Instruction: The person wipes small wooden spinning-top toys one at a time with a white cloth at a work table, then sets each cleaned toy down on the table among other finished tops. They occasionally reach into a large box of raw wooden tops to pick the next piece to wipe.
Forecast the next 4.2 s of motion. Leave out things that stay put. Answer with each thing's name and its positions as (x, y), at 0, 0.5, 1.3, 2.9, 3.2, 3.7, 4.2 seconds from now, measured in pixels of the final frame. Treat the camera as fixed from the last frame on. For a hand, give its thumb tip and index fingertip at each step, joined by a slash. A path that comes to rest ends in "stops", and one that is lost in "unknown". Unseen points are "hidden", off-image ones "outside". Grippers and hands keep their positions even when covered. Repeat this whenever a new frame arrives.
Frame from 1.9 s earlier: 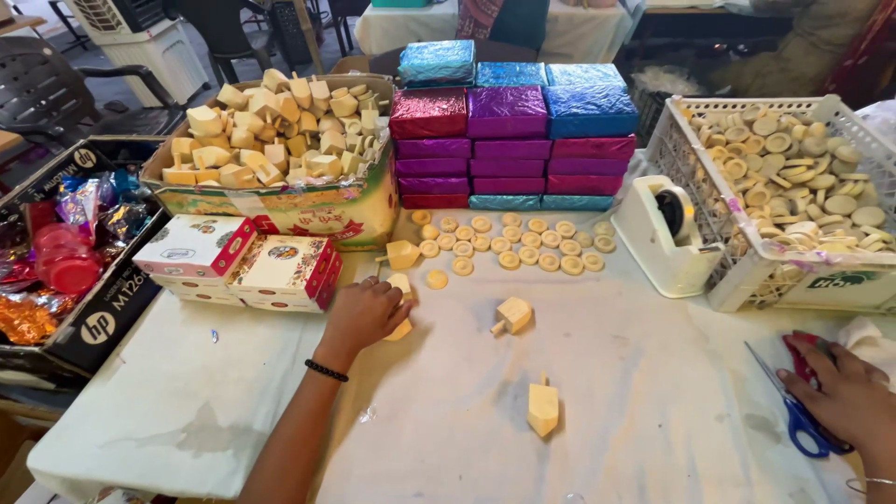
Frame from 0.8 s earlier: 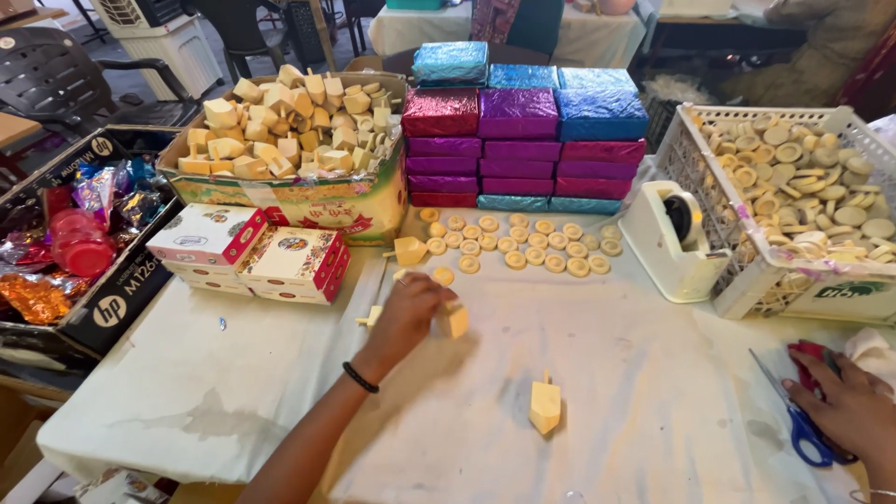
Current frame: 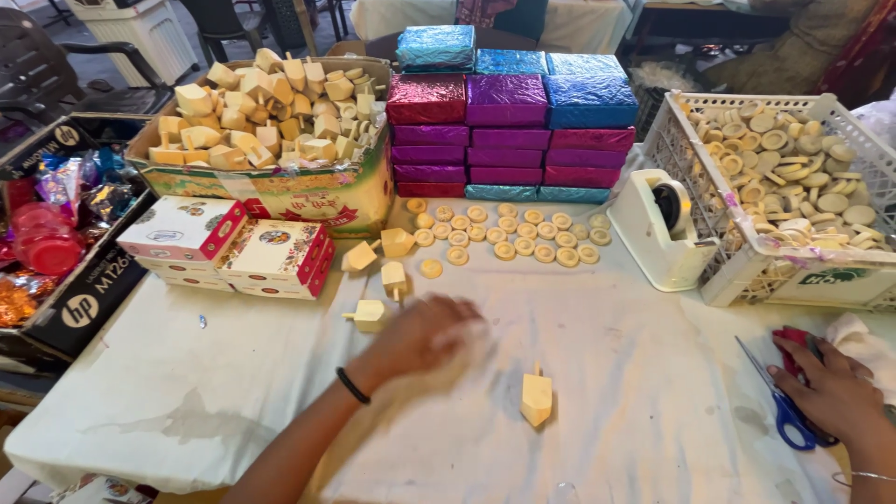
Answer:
wooden spinning top: (536, 398) (541, 394) (440, 277) (365, 290) stops
wooden spinning top: hidden hidden hidden hidden (463, 296) (475, 346) (505, 395)
white cloth: (865, 344) (865, 344) (865, 344) (865, 344) (895, 337) (890, 344) outside
left hand: (450, 341)/(466, 330) (496, 403)/(531, 382) (446, 307)/(438, 292) unknown
right hand: (771, 374)/(786, 343) (774, 371)/(786, 338) (767, 369)/(779, 336) (836, 377)/(832, 359) (864, 353)/(863, 343) (849, 371)/(868, 356) (551, 396)/(543, 380)

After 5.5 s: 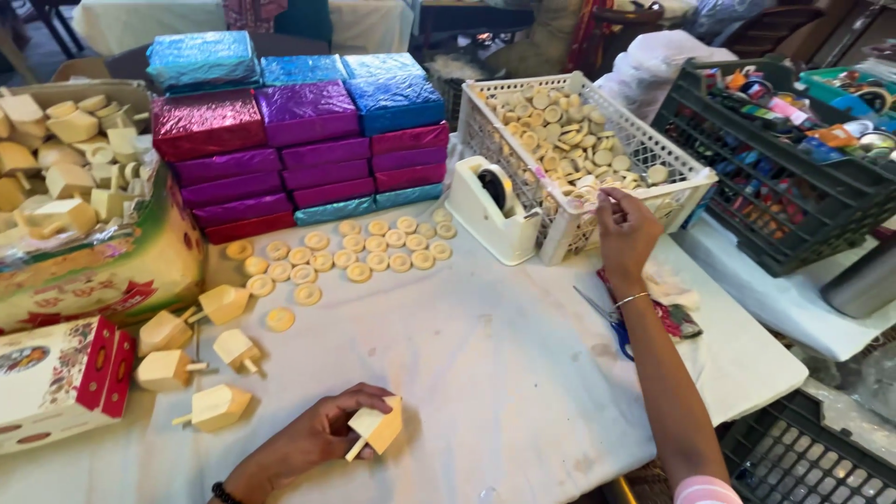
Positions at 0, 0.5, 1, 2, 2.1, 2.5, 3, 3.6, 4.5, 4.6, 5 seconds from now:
wooden spinning top: (377, 424) (378, 420) (378, 420) (384, 393) (378, 380) (374, 381) (369, 382) (364, 376) (356, 369) (355, 369) (343, 363)
white cloth: (669, 288) (669, 288) (669, 288) (541, 273) (473, 295) (388, 399) (390, 385) (390, 383) (434, 312) stops
left hand: (372, 448)/(392, 414) (371, 446)/(393, 410) (369, 446)/(391, 409) (357, 411)/(388, 369) (348, 408)/(378, 354) (384, 414)/(372, 391) (385, 413)/(360, 371) (385, 408)/(369, 381) (341, 386)/(336, 360) (341, 385)/(330, 361) (337, 387)/(326, 399)
right hand: (600, 196)/(604, 190) (630, 198)/(637, 192) (644, 206)/(640, 189) (547, 279)/(548, 270) (480, 302)/(484, 298) (396, 382)/(379, 362) (407, 390)/(384, 375) (404, 390)/(387, 368) (456, 291)/(435, 278) (462, 287)/(440, 278) (462, 294)/(439, 284)

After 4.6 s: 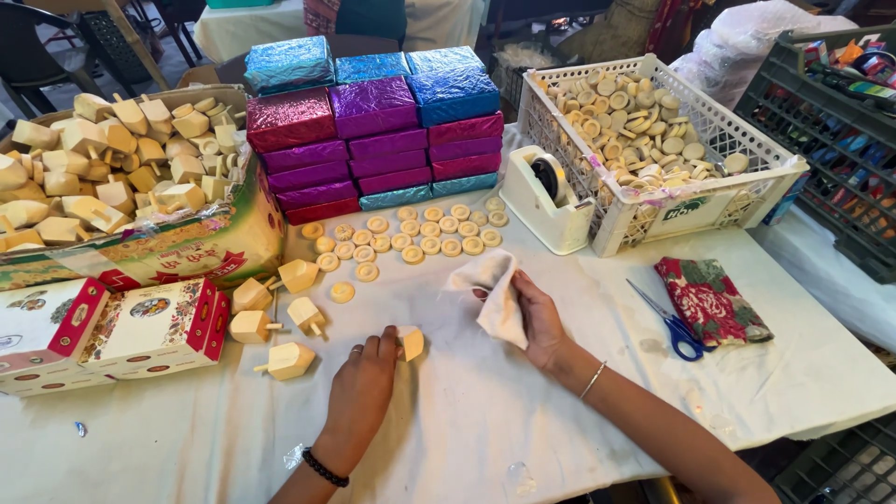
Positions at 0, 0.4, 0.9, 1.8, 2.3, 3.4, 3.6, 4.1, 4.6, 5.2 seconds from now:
wooden spinning top: (410, 343) (400, 337) hidden hidden hidden (450, 370) (446, 367) (436, 361) (440, 363) (444, 366)
white cloth: (490, 293) (487, 296) (420, 362) (423, 369) (420, 363) (440, 345) (433, 382) (430, 340) (446, 380) (437, 347)
left hand: (398, 356)/(389, 333) (394, 358)/(384, 368) (435, 397)/(440, 401) (427, 389)/(425, 393) (413, 376)/(423, 386) (421, 380)/(424, 376) (424, 391)/(423, 395) (418, 363)/(421, 370) (430, 386)/(430, 389) (424, 374)/(424, 368)
right hand: (515, 274)/(494, 264) (514, 281)/(492, 270) (442, 405)/(421, 374) (442, 388)/(422, 361) (447, 388)/(429, 368) (452, 358)/(438, 328) (440, 404)/(416, 364) (451, 372)/(432, 341) (444, 394)/(422, 359) (456, 370)/(434, 343)

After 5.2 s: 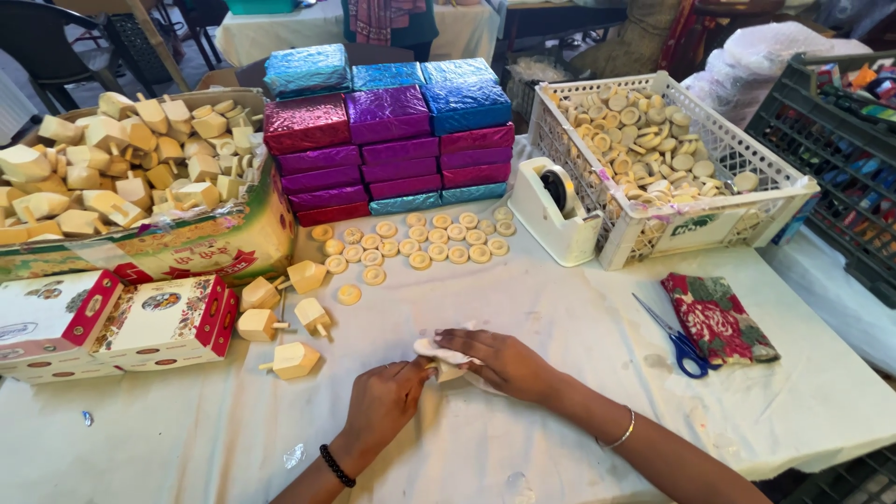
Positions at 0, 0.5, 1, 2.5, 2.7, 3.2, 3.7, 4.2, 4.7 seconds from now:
white cloth: (442, 350) (437, 356) (435, 360) (435, 356) (437, 347) (433, 339) (428, 352) (467, 343) (431, 364)
right hand: (460, 374)/(439, 346) (458, 370)/(435, 345) (455, 385)/(429, 345) (445, 402)/(434, 343) (444, 396)/(436, 340) (448, 387)/(440, 334) (461, 382)/(429, 358) (478, 348)/(458, 329) (464, 380)/(439, 361)

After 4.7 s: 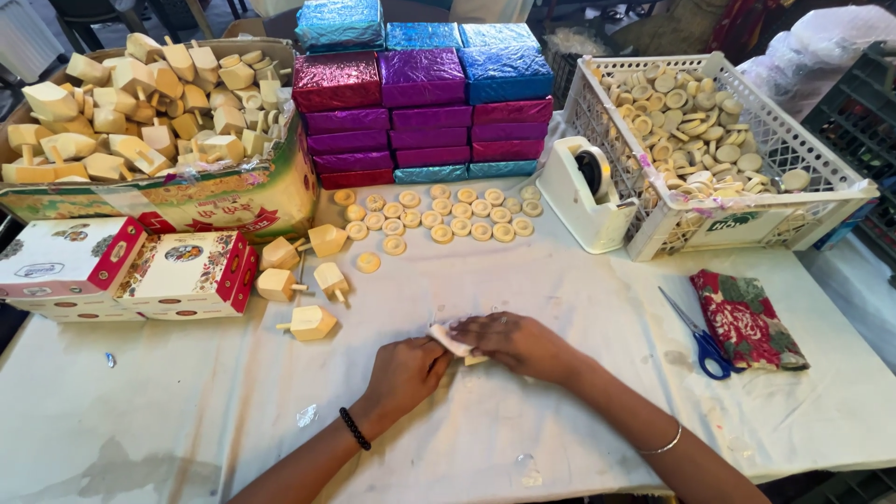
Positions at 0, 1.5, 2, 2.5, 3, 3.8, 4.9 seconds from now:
wooden spinning top: (475, 356) hidden (470, 337) (470, 337) (469, 336) hidden (466, 333)
white cloth: (449, 339) (449, 338) (496, 327) (449, 319) (484, 310) (455, 327) (472, 303)
right hand: (481, 357)/(458, 336) (485, 353)/(448, 338) (497, 319)/(482, 294) (483, 357)/(457, 347) (505, 332)/(482, 318) (484, 355)/(453, 342) (495, 331)/(475, 317)

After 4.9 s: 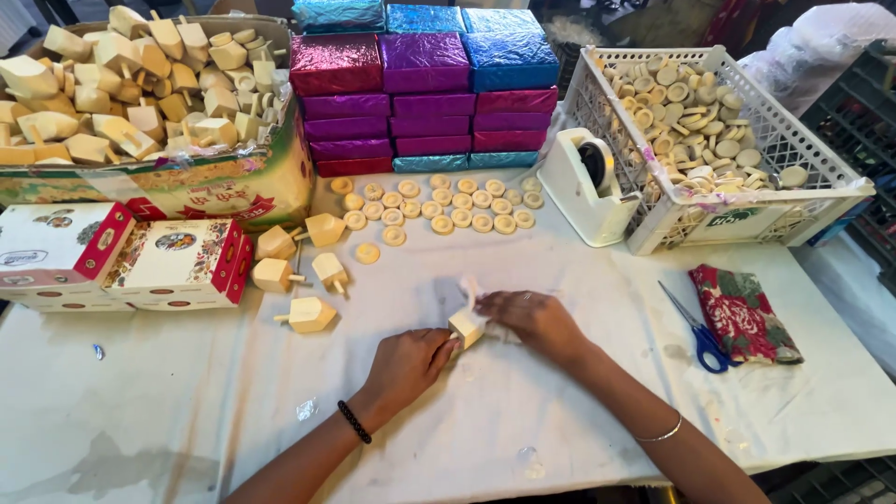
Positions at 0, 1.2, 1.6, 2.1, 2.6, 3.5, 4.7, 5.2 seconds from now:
white cloth: (473, 298) (455, 323) (475, 309) (478, 319) (464, 331) (455, 323) (482, 352) (489, 334)
right hand: (495, 327)/(476, 312) (481, 354)/(459, 330) (493, 322)/(474, 305) (483, 320)/(471, 311) (470, 330)/(455, 318) (487, 344)/(472, 333) (481, 353)/(466, 325) (491, 327)/(486, 312)

